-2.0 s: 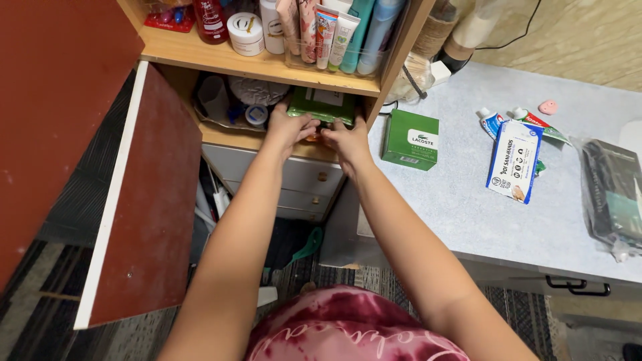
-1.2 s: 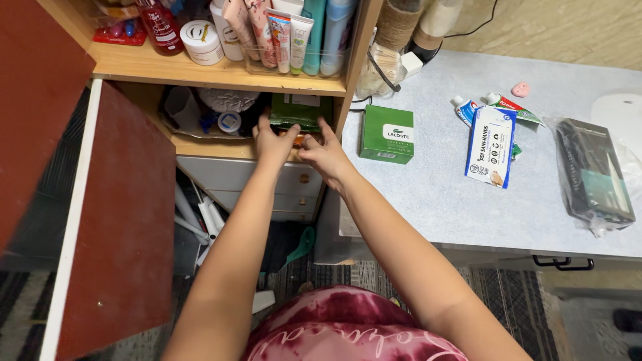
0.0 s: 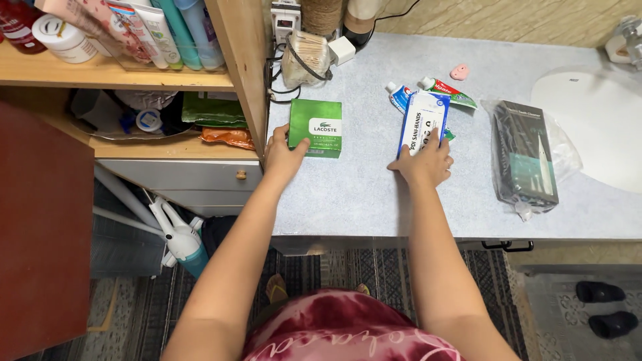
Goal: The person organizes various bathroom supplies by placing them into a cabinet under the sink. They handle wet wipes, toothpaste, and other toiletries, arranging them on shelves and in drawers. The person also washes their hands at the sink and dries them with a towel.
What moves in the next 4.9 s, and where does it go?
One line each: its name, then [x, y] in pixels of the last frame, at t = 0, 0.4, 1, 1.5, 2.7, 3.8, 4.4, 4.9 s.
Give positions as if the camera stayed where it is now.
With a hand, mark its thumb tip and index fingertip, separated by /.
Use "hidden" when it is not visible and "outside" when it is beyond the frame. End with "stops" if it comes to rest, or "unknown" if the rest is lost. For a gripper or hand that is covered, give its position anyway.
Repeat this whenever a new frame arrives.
white and blue Sani-Hands wipes pack: [423, 123] [401, 115] [176, 150] hidden [189, 95] hidden hidden hidden
green Lacoste box: [315, 127] [315, 127] [315, 127] [315, 127] [248, 181] hidden hidden hidden
left hand: [307, 142]/[287, 126] [316, 137]/[298, 114] [182, 162]/[191, 156] [229, 94]/[220, 80] [208, 196]/[198, 186] [199, 79]/[188, 76] [392, 170]/[389, 171] [512, 180]/[496, 164]
right hand: [402, 155]/[437, 131] [401, 133]/[428, 112] [217, 163]/[216, 142] [272, 137]/[267, 124] [251, 204]/[266, 192] [240, 144]/[242, 128] [430, 154]/[424, 152] [531, 166]/[563, 156]

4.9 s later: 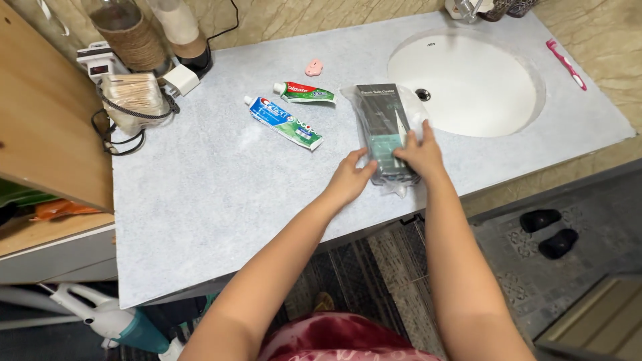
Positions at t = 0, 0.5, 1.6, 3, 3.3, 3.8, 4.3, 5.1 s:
black box in clear plastic wrap: [386, 134] [356, 145] outside hidden hidden hidden hidden hidden
blue Crest toothpaste tube: [284, 122] [284, 122] [284, 122] [284, 122] [284, 122] [284, 122] [284, 122] [259, 140]
red and green Colgate toothpaste tube: [305, 93] [305, 93] [305, 93] [305, 93] [305, 93] [305, 93] [297, 89] [266, 120]
left hand: [375, 163]/[364, 149] [359, 164]/[349, 156] outside [13, 149]/outside [35, 197]/[25, 197] [173, 179]/[180, 179] [279, 133]/[265, 121] [242, 116]/[235, 112]
right hand: [402, 140]/[428, 122] [371, 151]/[371, 144] [60, 281]/[70, 255] [41, 217]/[53, 196] [69, 207]/[70, 199] [187, 158]/[188, 159] [305, 94]/[299, 71] [260, 126]/[263, 105]

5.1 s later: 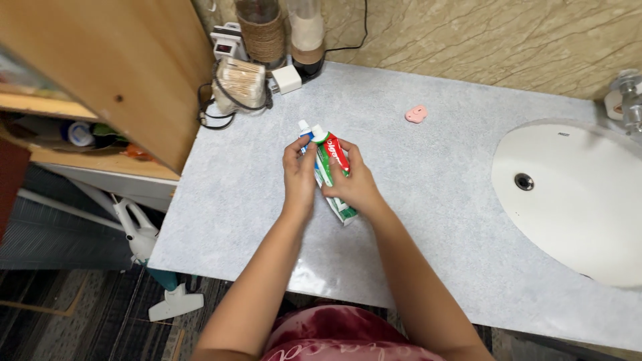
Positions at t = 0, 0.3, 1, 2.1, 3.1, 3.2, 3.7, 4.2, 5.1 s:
blue Crest toothpaste tube: [320, 173] [284, 169] [244, 194] [596, 173] outside outside outside stops
red and green Colgate toothpaste tube: [334, 157] [280, 175] [247, 215] [535, 186] outside outside outside stops
left hand: [313, 147]/[308, 139] [263, 160]/[253, 150] [222, 197]/[221, 177] [550, 194]/[546, 170] [637, 137]/[641, 133] [635, 137]/[640, 135] [623, 140]/[627, 136] [625, 149]/[627, 144] [608, 191]/[614, 181]
right hand: [326, 166]/[337, 143] [276, 198]/[290, 156] [233, 222]/[237, 198] [573, 196]/[563, 196] outside outside outside outside [630, 194]/[638, 167]

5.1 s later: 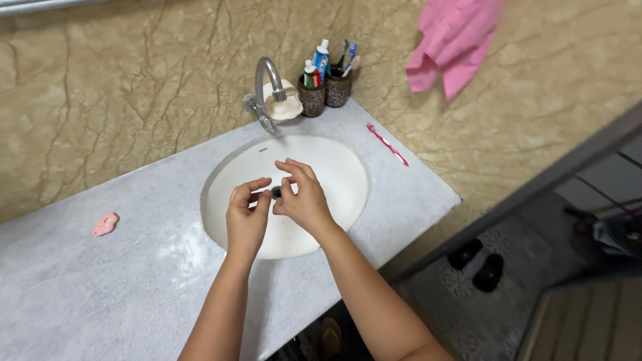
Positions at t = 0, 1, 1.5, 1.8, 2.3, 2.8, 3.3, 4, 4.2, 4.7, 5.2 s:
left hand: [267, 191]/[268, 182] [125, 329]/[126, 324] outside outside outside outside outside outside unknown
right hand: [282, 184]/[277, 164] [119, 316]/[125, 311] outside outside outside outside outside outside unknown

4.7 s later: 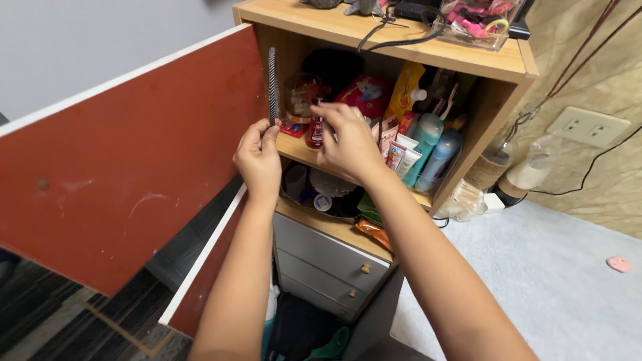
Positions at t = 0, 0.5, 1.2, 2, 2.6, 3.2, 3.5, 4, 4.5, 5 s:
thin black patterned headband: [273, 85] [273, 61] hidden hidden hidden hidden hidden hidden hidden hidden
large white cabinet door with red inside: [135, 165] [135, 165] [135, 165] [135, 165] [139, 158] [372, 155] [400, 114] [415, 138] stops
short white cabinet door with red inside: [206, 271] [206, 271] [206, 271] [206, 271] [206, 271] [206, 271] [206, 271] [206, 271] [274, 247] [347, 201]
left hand: [275, 125]/[273, 120] [270, 96]/[270, 89] [289, 91]/[284, 86] [301, 148]/[296, 130] [90, 255]/[39, 252] [418, 255]/[394, 219] [463, 206]/[457, 174] [357, 219]/[343, 192] [275, 284]/[257, 266] [426, 253]/[412, 222]
right hand: [326, 128]/[316, 110] [308, 103]/[294, 80] [302, 95]/[302, 86] [318, 123]/[313, 107] [329, 212]/[333, 215] [448, 180]/[444, 170] [489, 204]/[494, 182] [437, 232]/[435, 215] [413, 228]/[407, 214] [483, 246]/[483, 230]

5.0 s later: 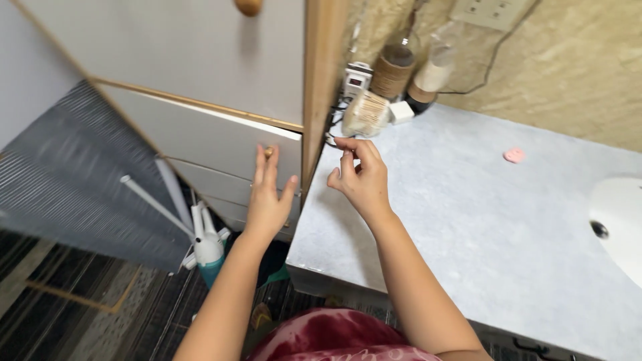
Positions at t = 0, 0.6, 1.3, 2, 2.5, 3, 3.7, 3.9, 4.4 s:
large white cabinet door with red inside: [191, 50] [191, 50] [191, 50] [147, 46] [34, 117] outside stops
short white cabinet door with red inside: [206, 137] [200, 151] [185, 140] stops
clear bag of cotton swabs: [366, 113] [363, 113] [333, 159] [313, 173] [241, 152] [199, 158] [144, 48] outside outside
left hand: [292, 177]/[272, 147] [254, 179]/[248, 179] [261, 138]/[258, 134] [242, 50]/[221, 34] outside [222, 184]/[176, 129] [114, 63]/[96, 49] outside outside
right hand: [343, 158]/[340, 142] [354, 126]/[361, 106] [340, 140]/[345, 143] [321, 153]/[325, 145] [250, 131]/[253, 128] [220, 160]/[196, 153] [213, 133]/[194, 111] [221, 135]/[200, 112] [231, 125]/[209, 109]

